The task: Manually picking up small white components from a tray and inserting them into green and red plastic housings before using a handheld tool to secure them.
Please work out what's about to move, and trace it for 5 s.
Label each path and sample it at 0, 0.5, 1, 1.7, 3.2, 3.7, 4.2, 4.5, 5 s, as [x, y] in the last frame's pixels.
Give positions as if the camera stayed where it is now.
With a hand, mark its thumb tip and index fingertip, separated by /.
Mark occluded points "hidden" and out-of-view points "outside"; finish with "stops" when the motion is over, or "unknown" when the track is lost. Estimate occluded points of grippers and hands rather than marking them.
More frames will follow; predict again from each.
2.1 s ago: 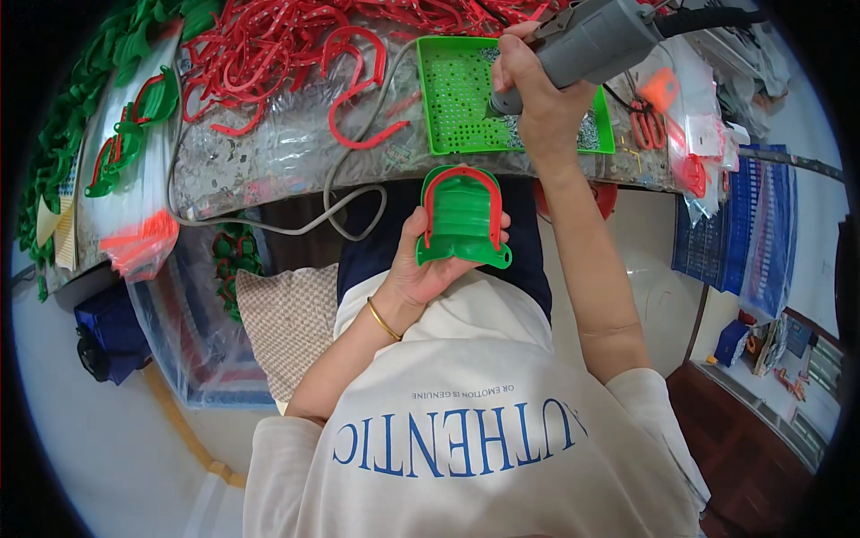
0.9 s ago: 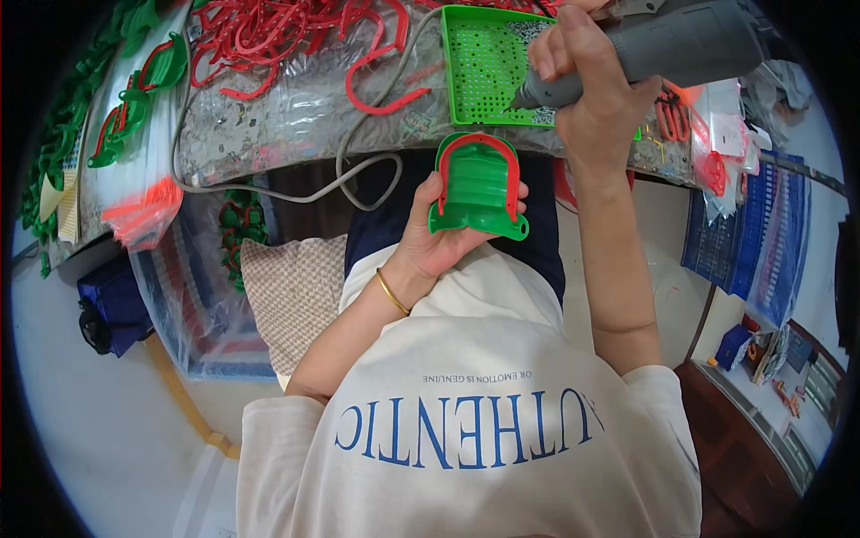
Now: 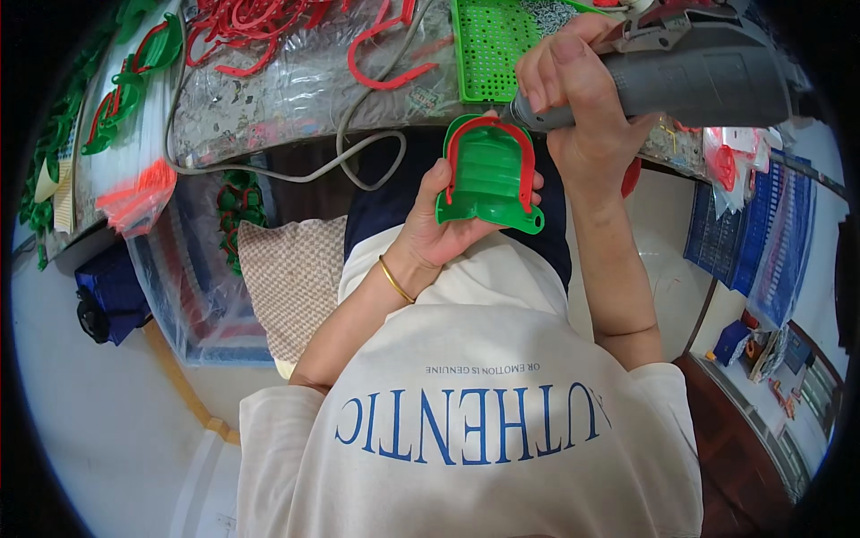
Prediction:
gray electric screwdriver: [658, 83] [657, 19] [609, 11] [679, 70] [695, 67] [592, 16] [562, 20] [603, 19] [600, 128]
green housing with red rim: [489, 174] [486, 174] [482, 169] [479, 158] [475, 170] [476, 168] stops
left hand: [436, 154]/[504, 131] [438, 152]/[501, 131] [428, 143]/[510, 145] [425, 135]/[506, 134] [411, 146]/[503, 147] unknown
right hand: [617, 103]/[618, 85] outside outside outside [605, 12]/outside outside outside outside [485, 58]/[491, 46]

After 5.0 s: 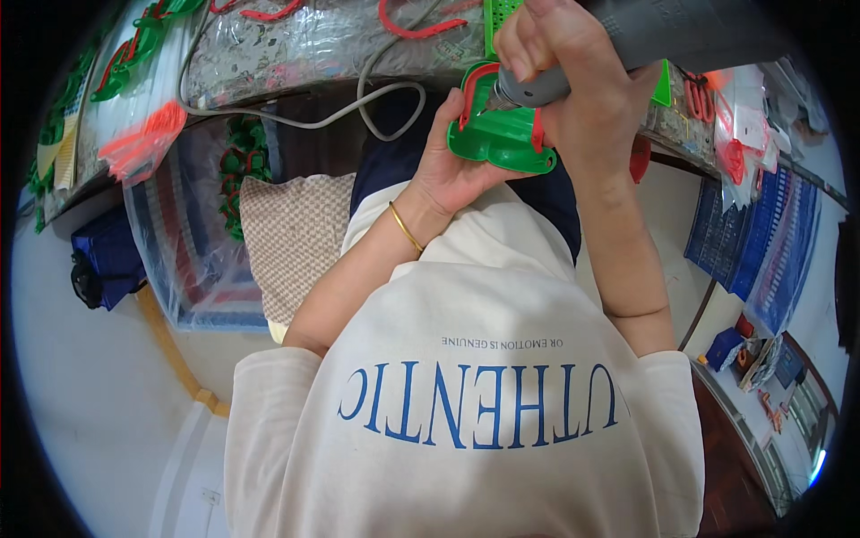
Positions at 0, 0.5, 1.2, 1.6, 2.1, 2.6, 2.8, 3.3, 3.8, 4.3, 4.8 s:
gray electric screwdriver: [642, 35] [618, 56] hidden hidden hidden hidden hidden hidden hidden hidden hidden
green housing with red rim: [501, 124] [499, 135] [473, 127] [120, 69] [139, 19] [128, 24] stops
green plastic housing: hidden hidden hidden hidden hidden hidden hidden hidden outside [291, 59] [343, 64]
red U-shaped plastic rim: [413, 16] [413, 16] [413, 16] [413, 16] [413, 16] [413, 16] [413, 16] [413, 16] [411, 15] [410, 14] outside
left hand: [436, 84]/[519, 93] [440, 88]/[513, 91] [427, 93]/[495, 93] [92, 83]/[113, 58] unknown
right hand: outside [497, 14]/[506, 10] outside unknown

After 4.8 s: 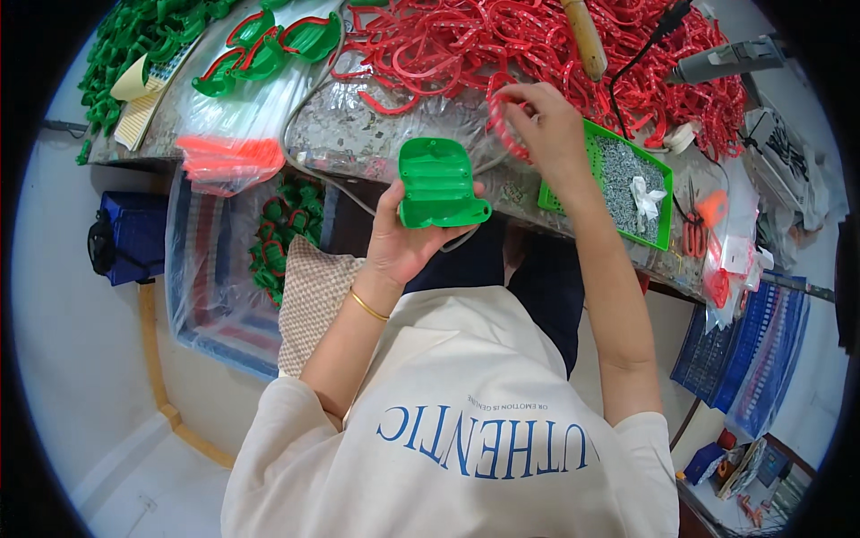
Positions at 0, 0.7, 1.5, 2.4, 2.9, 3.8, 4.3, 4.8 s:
green plastic housing: [439, 183] [490, 198] [495, 185] [479, 192] [497, 189] [504, 194] [507, 199] [508, 201]
red U-shaped plastic rim: [511, 126] [496, 156] [495, 146] [521, 153] [520, 180] [510, 183] stops
left hand: [398, 175]/[455, 164] [463, 177]/[497, 163] [483, 183]/[493, 159] [435, 178]/[488, 170] [487, 211]/[488, 155] [504, 222]/[484, 155] [519, 226]/[492, 158] [522, 225]/[493, 159]
right hand: [504, 110]/[505, 93] [471, 172]/[472, 146] [530, 139]/[529, 121] [545, 153]/[542, 145] [536, 172]/[530, 166] [529, 177]/[528, 172] [533, 183]/[534, 180] [531, 185]/[531, 182]

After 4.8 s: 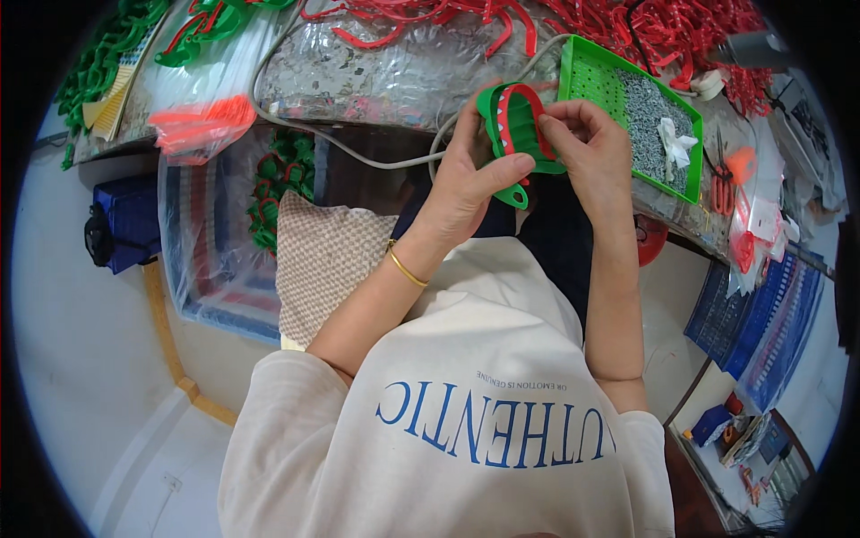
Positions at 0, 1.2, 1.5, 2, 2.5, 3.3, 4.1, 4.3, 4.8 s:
gray electric screwdriver: [755, 51] [745, 74] [742, 80] [804, 150] [713, 131] [693, 126] [724, 154] [723, 157] [738, 174]
green plastic housing: [517, 137] [561, 202] [573, 216] [580, 219] [571, 217] [564, 212] stops
red U-shaped plastic rim: [524, 121] [567, 183] [579, 196] [587, 200] [576, 199] [570, 194] stops
left hand: [535, 165]/[498, 88] [529, 183]/[586, 189] [547, 194]/[595, 205] [556, 190]/[602, 209] [549, 192]/[593, 210] [539, 186]/[587, 203] stops

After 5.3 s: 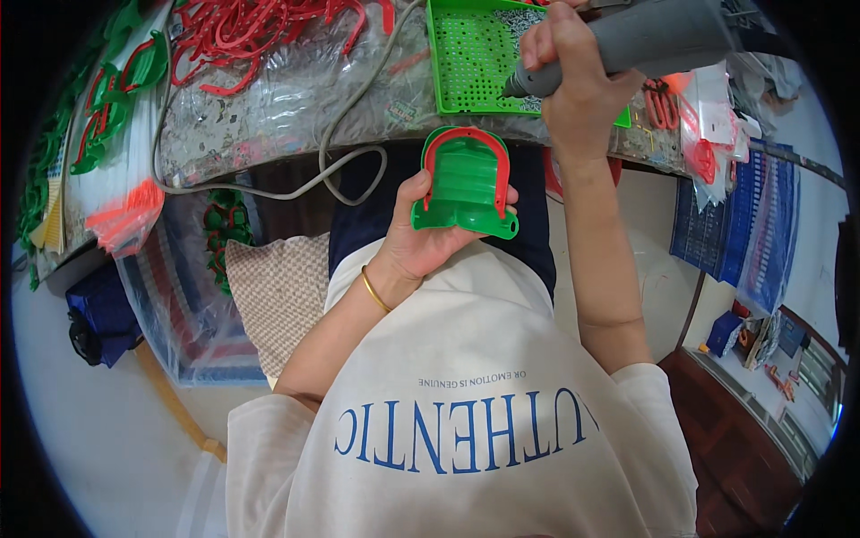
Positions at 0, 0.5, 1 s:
gray electric screwdriver: [626, 44] [598, 41] [624, 50]
right hand: [560, 10]/[565, 1] [528, 21]/[540, 14] [560, 15]/[567, 7]

